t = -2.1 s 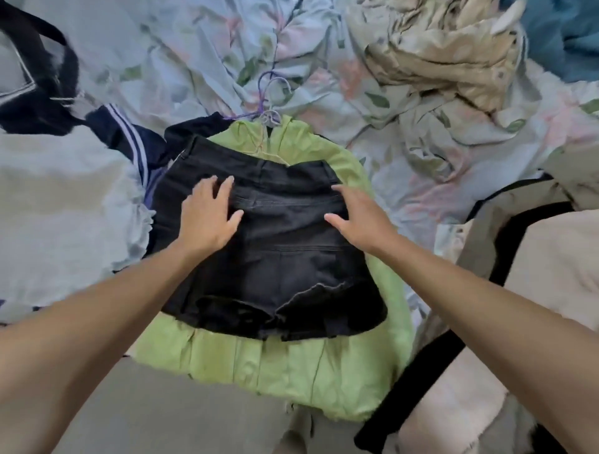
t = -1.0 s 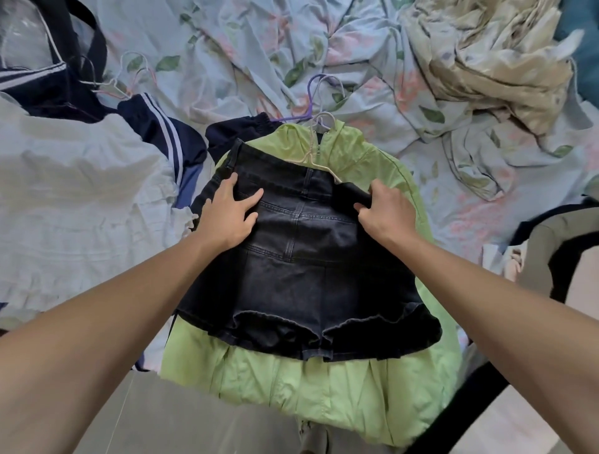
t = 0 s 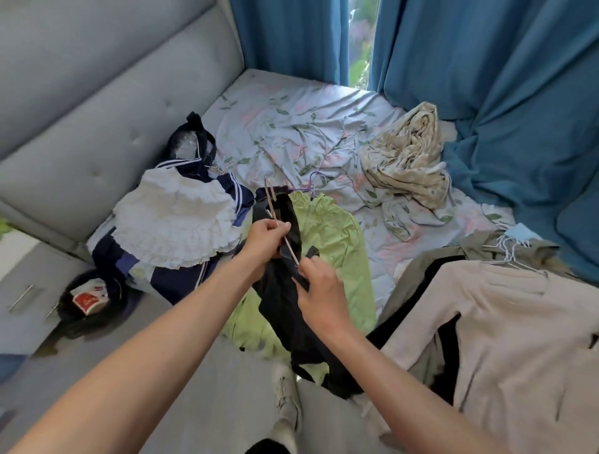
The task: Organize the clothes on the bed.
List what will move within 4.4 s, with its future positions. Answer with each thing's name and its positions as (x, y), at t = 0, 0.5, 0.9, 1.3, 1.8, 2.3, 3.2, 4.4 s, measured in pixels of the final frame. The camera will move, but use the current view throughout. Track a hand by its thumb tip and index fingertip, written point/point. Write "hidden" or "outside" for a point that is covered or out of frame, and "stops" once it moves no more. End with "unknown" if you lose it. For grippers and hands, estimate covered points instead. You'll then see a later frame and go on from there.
black denim skirt on hanger: (285, 300) (231, 366) (186, 358) (104, 348) (103, 284) (109, 239) (192, 221) (177, 207)
lime green jacket on hanger: (328, 248) (328, 248) (328, 248) (328, 248) (328, 248) (328, 248) (328, 248) (275, 210)
left hand: (287, 225)/(284, 231) (196, 285)/(204, 288) (52, 325)/(61, 340) outside outside (3, 185)/(12, 189) (186, 179)/(190, 171) (270, 186)/(258, 194)
right hand: (297, 280)/(304, 279) (299, 336)/(304, 307) (198, 302)/(219, 287) (98, 292)/(121, 314) (93, 231)/(114, 247) (108, 185)/(117, 194) (231, 195)/(240, 194) (321, 203)/(328, 212)

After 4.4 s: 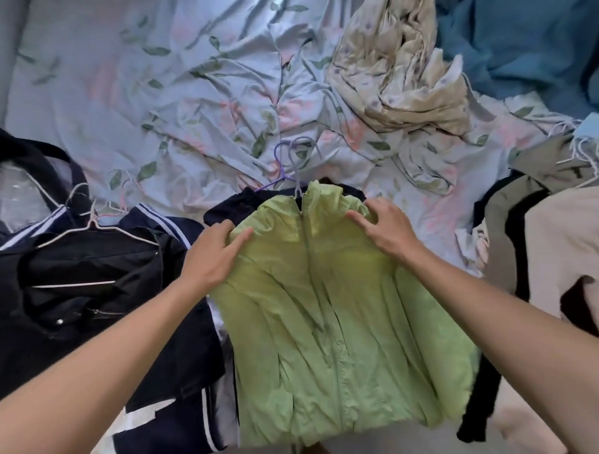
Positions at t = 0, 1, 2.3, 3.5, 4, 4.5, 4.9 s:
lime green jacket on hanger: (328, 309) outside outside (545, 293) (551, 305) (519, 283) (519, 283)
navy track pants on purple hanger: (245, 201) (245, 201) (245, 201) (245, 201) (245, 201) (245, 201) (307, 276)

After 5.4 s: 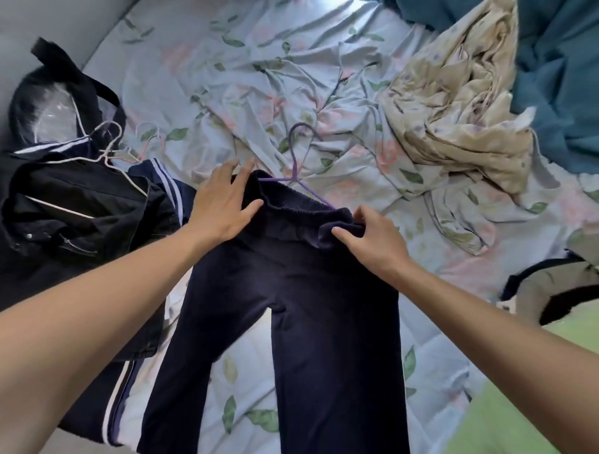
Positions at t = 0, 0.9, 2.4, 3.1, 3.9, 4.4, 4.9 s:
navy track pants on purple hanger: (290, 290) hidden hidden hidden outside (24, 272) (24, 272)

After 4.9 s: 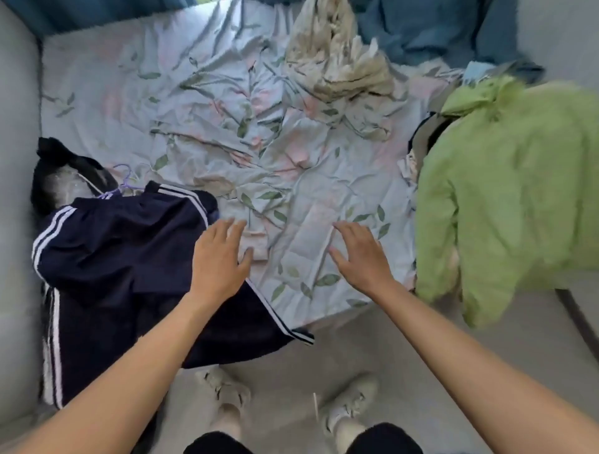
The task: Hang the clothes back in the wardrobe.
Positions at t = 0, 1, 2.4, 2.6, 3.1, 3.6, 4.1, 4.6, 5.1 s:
lime green jacket on hanger: (515, 192) (515, 192) (476, 194) (483, 194) (585, 196) outside outside outside outside
pale pink long-sleeve top on hanger: hidden outside (544, 85) hidden hidden hidden hidden hidden hidden
left hand: (250, 247)/(240, 224) (505, 120)/(480, 114) (464, 130)/(450, 129) (476, 121)/(467, 124) outside unknown
right hand: (330, 246)/(335, 224) (581, 129)/(583, 114) (534, 105)/(557, 94) (544, 101)/(562, 92) outside unknown

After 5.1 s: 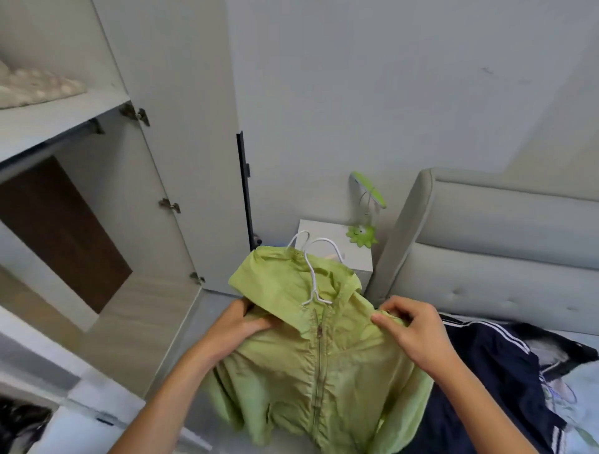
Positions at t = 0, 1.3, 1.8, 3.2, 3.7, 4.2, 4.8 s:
lime green jacket on hanger: (318, 360) (184, 242) (160, 216) (147, 201) (143, 191) (161, 193) (161, 193)
pale pink long-sleeve top on hanger: hidden (126, 211) (110, 178) (118, 219) (118, 205) (122, 211) (134, 198)
left hand: (282, 321)/(275, 298) (144, 235)/(133, 249) (123, 204)/(124, 222) (79, 219)/(85, 228) (74, 211)/(72, 223) (78, 212)/(72, 222) (73, 192)/(59, 194)
right hand: (371, 318)/(378, 318) (187, 195)/(192, 193) (141, 182)/(140, 177) (119, 171)/(122, 176) (101, 165)/(98, 168) (115, 182)/(108, 178) (122, 181)/(135, 184)

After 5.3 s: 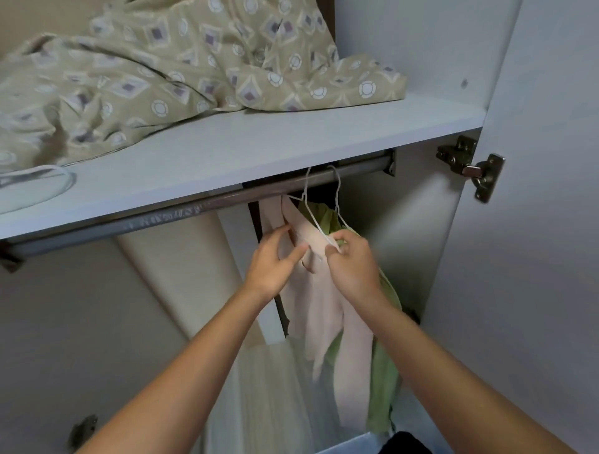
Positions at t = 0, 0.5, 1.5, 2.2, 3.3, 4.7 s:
pale pink long-sleeve top on hanger: (323, 304) (353, 318) (340, 268) hidden hidden hidden
left hand: (305, 242)/(292, 224) (333, 233)/(325, 215) (170, 376)/(166, 344) unknown
right hand: (332, 245)/(328, 243) (351, 253)/(351, 247) (223, 327)/(230, 307) unknown

